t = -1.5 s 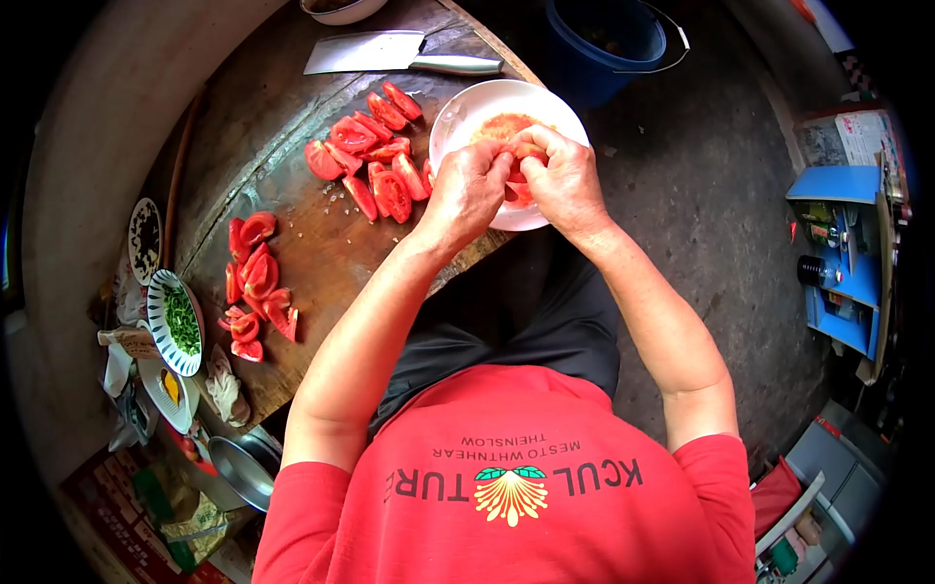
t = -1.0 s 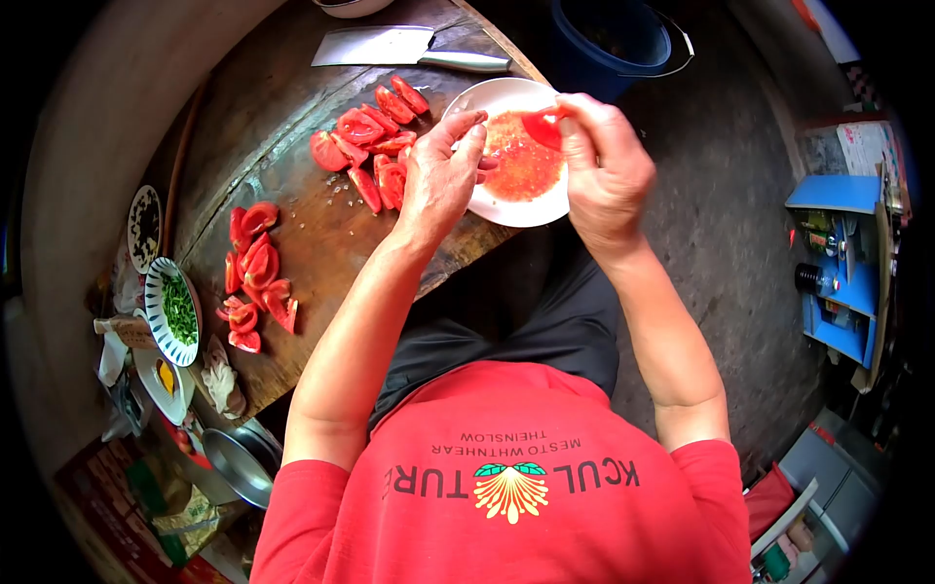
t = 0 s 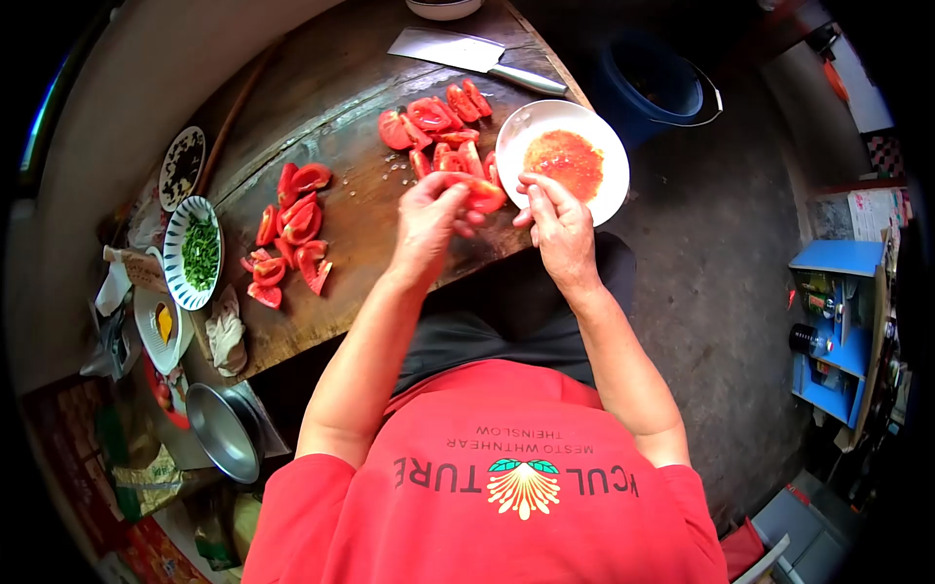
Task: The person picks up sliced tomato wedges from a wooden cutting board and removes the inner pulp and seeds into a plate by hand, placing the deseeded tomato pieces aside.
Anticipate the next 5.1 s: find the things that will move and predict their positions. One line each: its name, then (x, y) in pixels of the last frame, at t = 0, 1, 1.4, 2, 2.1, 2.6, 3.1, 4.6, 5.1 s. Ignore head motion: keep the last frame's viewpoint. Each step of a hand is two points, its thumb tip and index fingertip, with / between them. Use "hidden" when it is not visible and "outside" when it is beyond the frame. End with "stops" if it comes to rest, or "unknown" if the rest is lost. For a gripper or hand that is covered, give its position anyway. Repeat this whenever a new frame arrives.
curved tomato wedge: (475, 190) (548, 200) (547, 188) (477, 218) (492, 215) (528, 214) (514, 209) (314, 248) (314, 248)
narrow tomato wedge: (421, 165) (421, 165) (421, 165) (421, 165) (421, 165) (421, 165) (421, 165) (484, 152) (531, 156)
left hand: (461, 181)/(467, 182) (548, 171)/(557, 186) (534, 175)/(541, 188) (457, 206)/(467, 211) (480, 208)/(483, 212) (529, 213)/(524, 211) (499, 190)/(503, 208) (476, 149)/(487, 153) (533, 161)/(537, 161)
right hand: (531, 192)/(520, 182) (557, 177)/(552, 177) (592, 142)/(596, 147) (483, 203)/(476, 194) (497, 201)/(487, 195) (534, 186)/(519, 182) (536, 181)/(521, 184) (504, 157)/(494, 157) (546, 165)/(541, 167)

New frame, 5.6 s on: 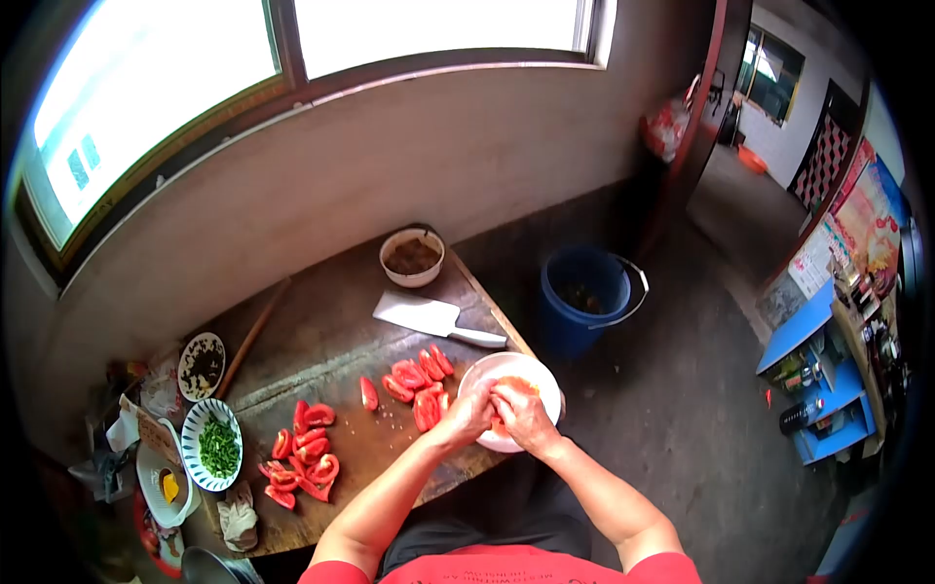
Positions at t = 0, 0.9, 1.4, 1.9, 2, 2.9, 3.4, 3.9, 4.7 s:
narrow tomato wedge: (497, 415) (498, 415) (495, 418) (499, 414) (500, 412) (500, 405) (330, 443) stops
left hand: (493, 402)/(499, 380) (493, 402)/(498, 398) (495, 404)/(500, 395) (489, 400)/(488, 393) (488, 400)/(487, 394) (488, 399)/(486, 397) (330, 445)/(322, 435) (388, 436)/(354, 416) (424, 418)/(405, 396)
right hand: (494, 403)/(491, 393) (503, 403)/(494, 399) (498, 412)/(496, 409) (508, 410)/(496, 403) (509, 409)/(501, 403) (509, 404)/(507, 391) (471, 449)/(468, 438) (444, 463)/(439, 449) (450, 448)/(443, 440)

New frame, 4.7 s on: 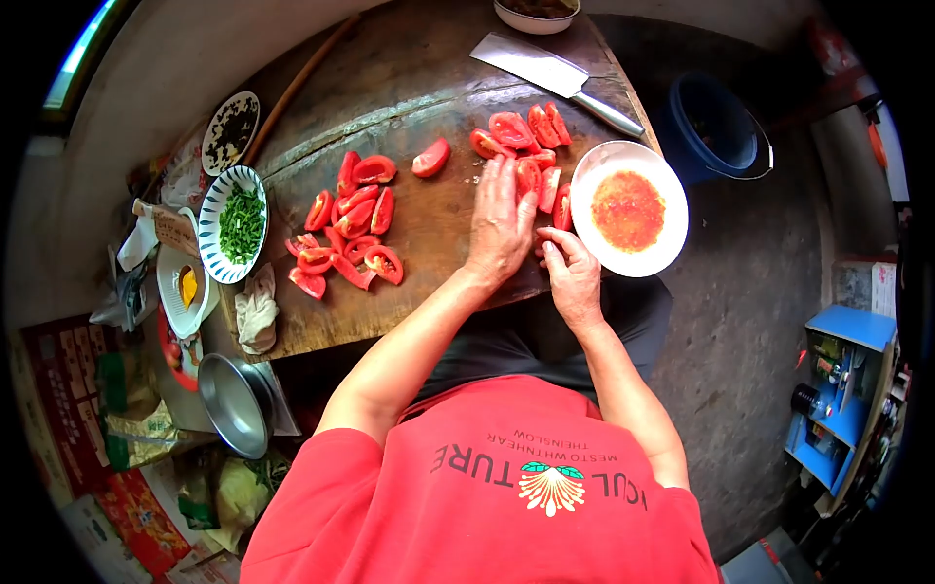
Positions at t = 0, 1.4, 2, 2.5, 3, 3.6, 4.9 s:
thick tomato wedge: (431, 159) (633, 195) (642, 202) (640, 200) (658, 189) (657, 188) (643, 209)
left hand: (524, 195)/(505, 158) (621, 199)/(622, 171) (630, 209)/(636, 184) (629, 205)/(632, 174) (630, 192)/(656, 160) (639, 201)/(648, 166) (638, 217)/(634, 192)
right hand: (545, 245)/(539, 231) (625, 204)/(626, 186) (641, 202)/(638, 202) (639, 205)/(633, 197) (654, 195)/(652, 181) (652, 192)/(649, 180) (657, 196)/(657, 189)

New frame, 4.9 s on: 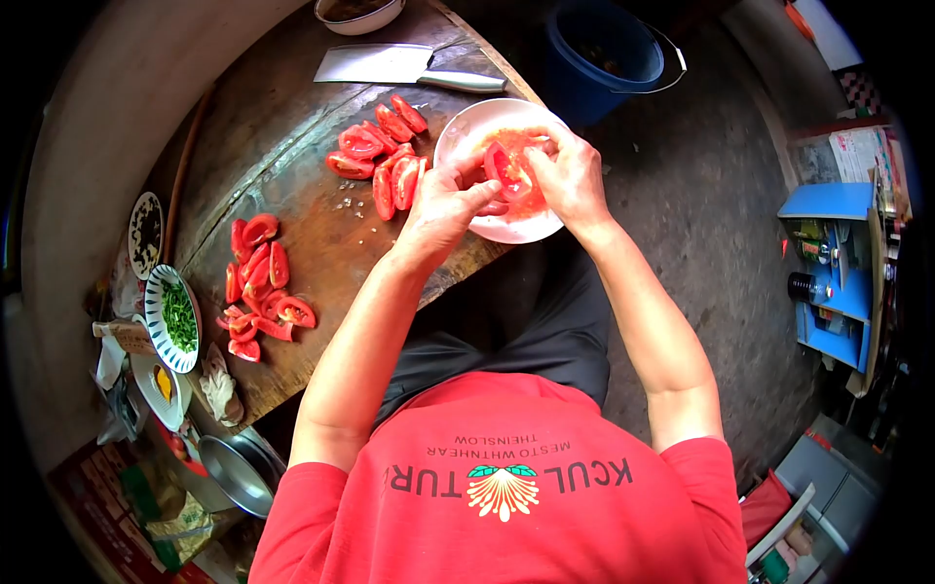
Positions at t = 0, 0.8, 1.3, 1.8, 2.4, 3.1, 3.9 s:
thick tomato wedge: (504, 169) (498, 159) (498, 161) (504, 153) (486, 163) (426, 182) (278, 257)
left hand: (502, 180)/(499, 153) (505, 171)/(499, 142) (500, 173)/(495, 140) (490, 166)/(495, 122) (484, 178)/(476, 139) (415, 190)/(405, 160) (379, 197)/(371, 178)
right hand: (528, 147)/(526, 138) (514, 155)/(509, 146) (502, 164)/(496, 151) (505, 166)/(496, 142) (513, 159)/(512, 160) (503, 181)/(497, 173) (434, 260)/(430, 251)

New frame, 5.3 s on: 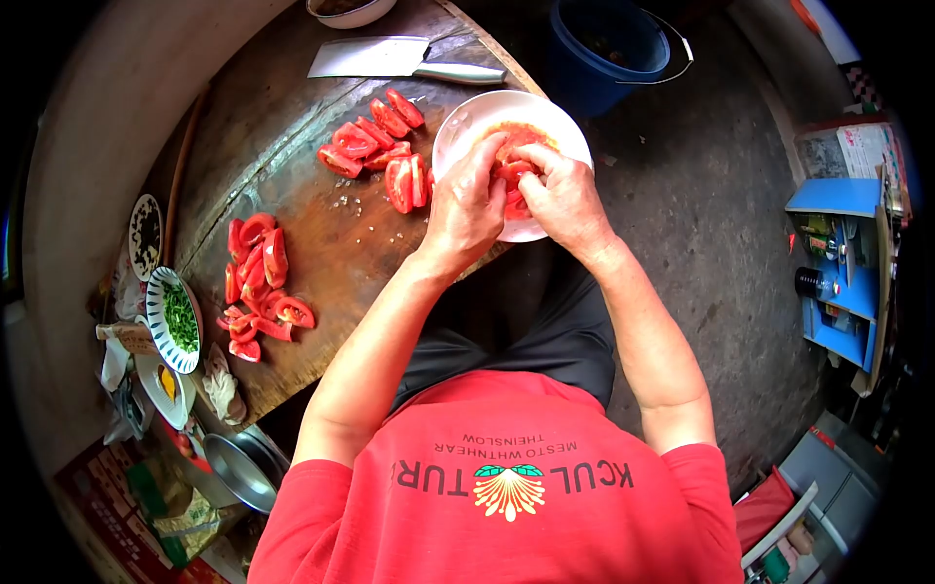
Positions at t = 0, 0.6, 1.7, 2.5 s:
red tomato wedge: (513, 175) (516, 171) (535, 170) (519, 158)
left hand: (498, 177)/(502, 134) (504, 172)/(505, 168) (526, 163)/(528, 172) (498, 160)/(512, 153)
right hand: (523, 169)/(515, 153) (521, 171)/(511, 162) (537, 168)/(532, 162) (541, 165)/(532, 150)

